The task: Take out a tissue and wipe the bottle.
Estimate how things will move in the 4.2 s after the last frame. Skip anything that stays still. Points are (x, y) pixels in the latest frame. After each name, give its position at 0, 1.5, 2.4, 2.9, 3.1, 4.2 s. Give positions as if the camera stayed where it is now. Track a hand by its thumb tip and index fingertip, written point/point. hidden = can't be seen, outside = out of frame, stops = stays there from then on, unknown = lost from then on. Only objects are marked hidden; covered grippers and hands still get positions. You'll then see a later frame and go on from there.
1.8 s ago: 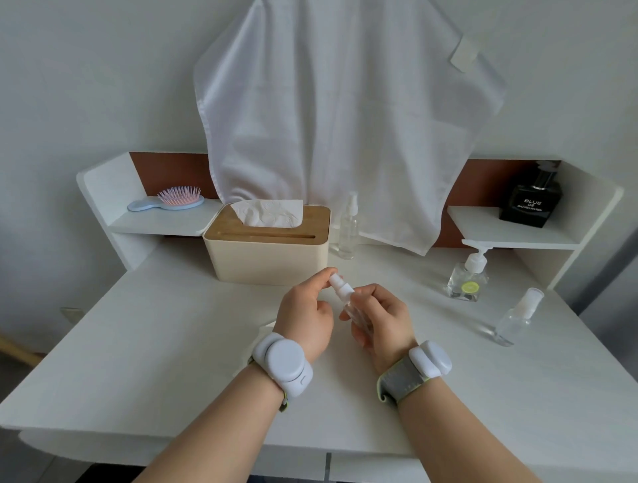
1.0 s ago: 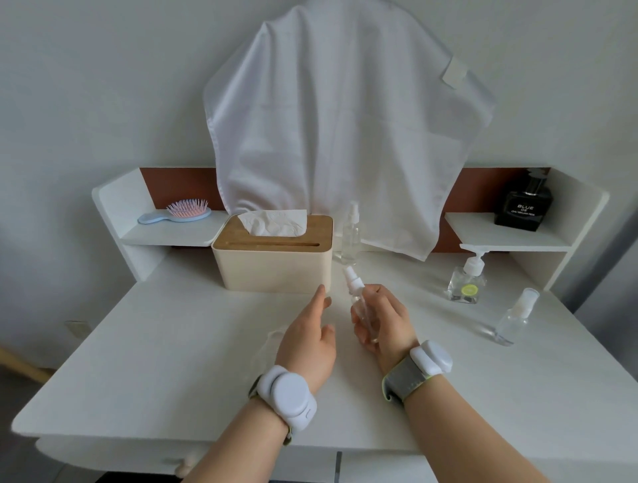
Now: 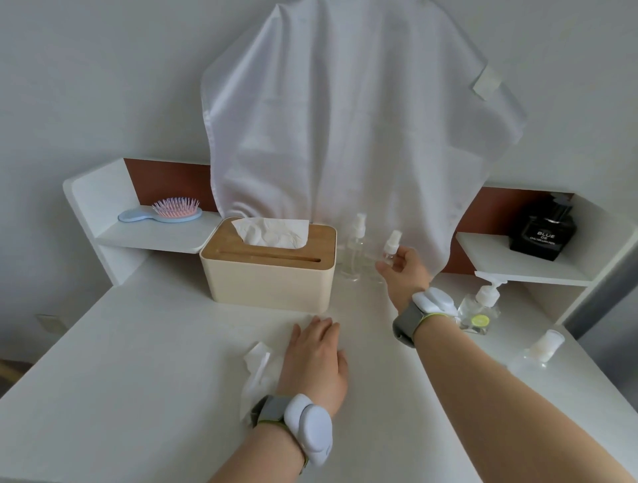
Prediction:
small clear spray bottle: (533, 359) (533, 359) (531, 351) (448, 323) (416, 319) (344, 332)
clear spray bottle cap: (551, 341) (551, 341) (541, 334) (456, 301) (412, 299) (334, 321)
left hand: (335, 341)/(337, 311) (359, 354)/(365, 327) (376, 380)/(374, 337) (354, 351)/(358, 320) (340, 335)/(347, 312) (338, 306)/(341, 316)
right hand: (380, 261)/(390, 249) (447, 301)/(456, 268) (511, 354)/(529, 353) (431, 327)/(439, 334) (400, 321)/(403, 326) (342, 324)/(337, 344)

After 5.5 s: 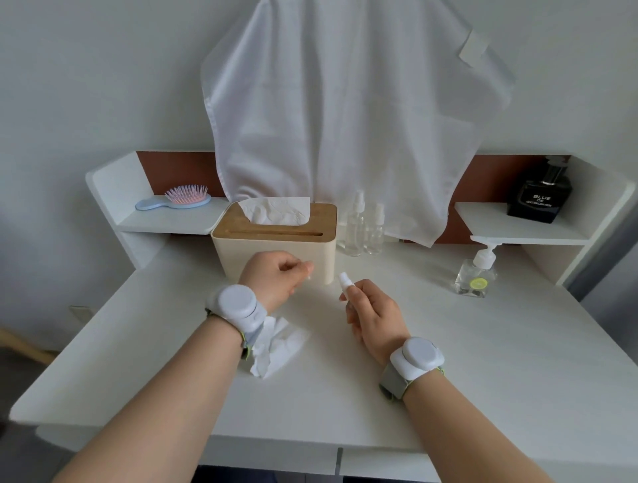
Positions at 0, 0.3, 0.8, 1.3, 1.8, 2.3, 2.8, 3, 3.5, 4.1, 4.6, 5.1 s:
small clear spray bottle: (351, 292) (350, 294) (354, 296) (354, 307) (358, 308) (349, 301) (352, 294) (347, 295) (342, 305) (345, 299) (345, 300) (346, 305)
clear spray bottle cap: (307, 271) (303, 277) (295, 287) (288, 297) hidden hidden hidden hidden hidden hidden hidden hidden
crumpled white tissue: (277, 347) (277, 347) (277, 347) (277, 347) (279, 343) (315, 305) (316, 296) (315, 299) (312, 298) (309, 296) (305, 293) (307, 299)
left hand: (309, 263)/(307, 276) (291, 289)/(287, 296) (298, 295)/(293, 282) (276, 290)/(234, 320) (283, 324)/(265, 326) (317, 298)/(308, 279) (312, 286)/(319, 280) (307, 284)/(321, 282) (294, 280)/(319, 282) (290, 279)/(314, 278) (281, 277)/(309, 275) (284, 279)/(312, 277)
right hand: (349, 286)/(342, 304) (351, 288)/(343, 298) (353, 285)/(344, 296) (352, 287)/(341, 292) (354, 289)/(345, 296) (346, 296)/(336, 292) (351, 292)/(339, 279) (345, 296)/(334, 266) (338, 305)/(327, 291) (345, 300)/(329, 275) (343, 302)/(331, 291) (355, 290)/(348, 272)

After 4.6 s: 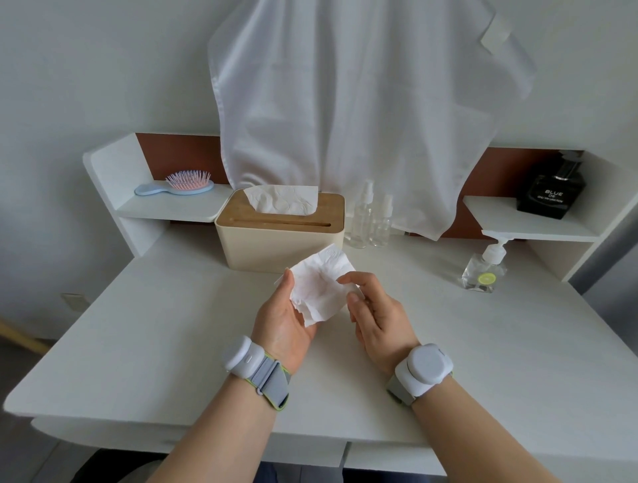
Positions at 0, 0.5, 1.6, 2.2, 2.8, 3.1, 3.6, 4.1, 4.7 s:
small clear spray bottle: (357, 293) (358, 298) (360, 295) (366, 286) (349, 291) (355, 306) (351, 302) (348, 304) (360, 293)
crumpled white tissue: (320, 285) (322, 292) (320, 293) (322, 290) (325, 307) (326, 311) (333, 310) (329, 320) (322, 352)
left hand: (290, 268)/(316, 266) (292, 270)/(320, 269) (292, 270)/(326, 265) (291, 274)/(321, 267) (315, 279)/(329, 278) (336, 294)/(327, 281) (340, 293)/(334, 275) (332, 294)/(325, 285) (289, 307)/(304, 297)
right hand: (353, 295)/(340, 284) (366, 283)/(358, 264) (347, 294)/(356, 288) (372, 277)/(367, 289) (352, 287)/(353, 298) (340, 299)/(347, 305) (350, 291)/(350, 308) (350, 291)/(352, 310) (361, 282)/(362, 301)

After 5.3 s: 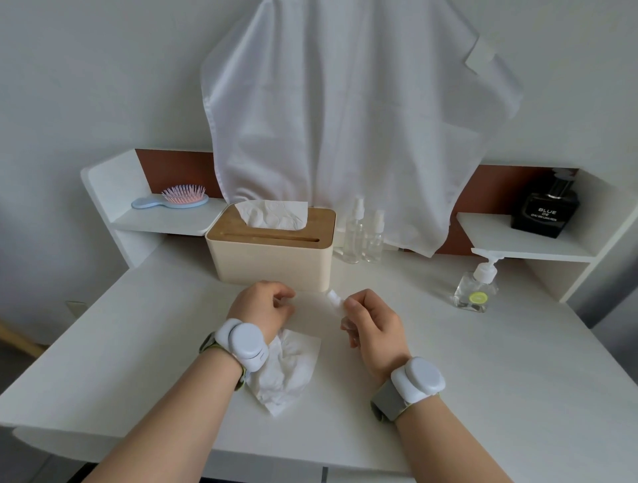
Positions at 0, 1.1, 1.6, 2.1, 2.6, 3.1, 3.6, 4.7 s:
small clear spray bottle: (343, 310) (348, 310) (346, 304) (361, 310) (375, 304) (409, 250) (399, 241) (394, 241)
clear spray bottle cap: hidden (324, 293) (336, 293) (345, 294) (373, 273) (426, 226) (406, 223) (399, 222)
left hand: (291, 305)/(295, 293) (321, 288)/(320, 283) (320, 294)/(338, 283) (319, 304)/(346, 290) (337, 292)/(349, 268) (342, 314)/(346, 290) (342, 331)/(343, 321) (349, 321)/(355, 322)
right hand: (347, 303)/(345, 317) (335, 309)/(336, 306) (353, 303)/(349, 316) (375, 299)/(361, 316) (376, 297)/(356, 298) (408, 242)/(407, 244) (396, 236)/(399, 235) (433, 257)/(443, 221)

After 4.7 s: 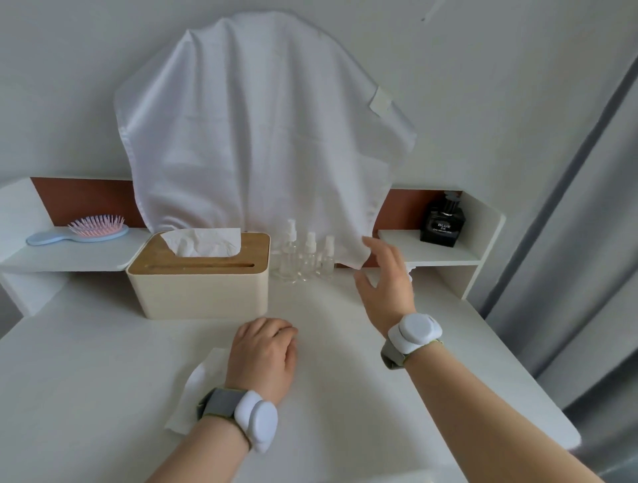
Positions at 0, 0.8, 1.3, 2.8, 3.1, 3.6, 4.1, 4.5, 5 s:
crumpled white tissue: (199, 388) (199, 388) (199, 388) (202, 349) (191, 349) (186, 347) (200, 344) (207, 332) (204, 339)
clear pump bottle with yellow-green label: (412, 271) (401, 297) (384, 304) (228, 376) (225, 378) (222, 375) (249, 355) (247, 353) (253, 348)
left hand: (288, 341)/(295, 341) (220, 316)/(224, 306) (204, 348)/(167, 388) (201, 338)/(218, 333) (191, 334)/(214, 328) (188, 339)/(211, 322) (201, 349)/(219, 326) (188, 298)/(229, 300) (194, 302)/(219, 302)
right hand: (359, 272)/(364, 239) (388, 296)/(409, 274) (373, 308)/(388, 273) (244, 372)/(233, 315) (240, 368)/(231, 324) (240, 370)/(249, 295) (262, 343)/(255, 309) (255, 346)/(255, 308) (262, 339)/(265, 302)

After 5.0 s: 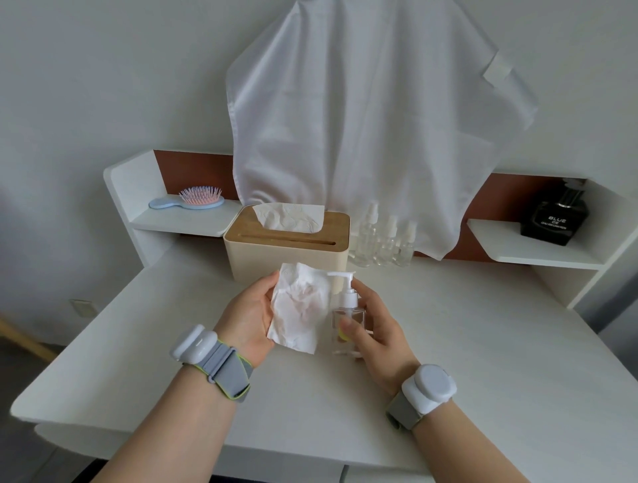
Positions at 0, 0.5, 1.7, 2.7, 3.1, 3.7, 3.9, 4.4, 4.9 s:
crumpled white tissue: (299, 307) (303, 303) (336, 288) (338, 293) (341, 289) (334, 298) (316, 295) (329, 311) (318, 295)
clear pump bottle with yellow-green label: (348, 323) (348, 318) (347, 327) (349, 327) (349, 323) (349, 320) (351, 317) (351, 317) (370, 297)
left hand: (282, 272)/(303, 275) (284, 261)/(313, 273) (342, 291)/(338, 309) (342, 279)/(341, 305) (347, 277)/(341, 305) (340, 281)/(354, 289) (313, 275)/(332, 277) (342, 288)/(351, 302) (322, 280)/(334, 284)
right hand: (342, 316)/(349, 281) (337, 323)/(343, 279) (331, 326)/(355, 295) (331, 329)/(349, 304) (337, 321)/(350, 300) (343, 319)/(351, 301) (351, 313)/(351, 295) (346, 317)/(356, 301) (369, 293)/(381, 279)

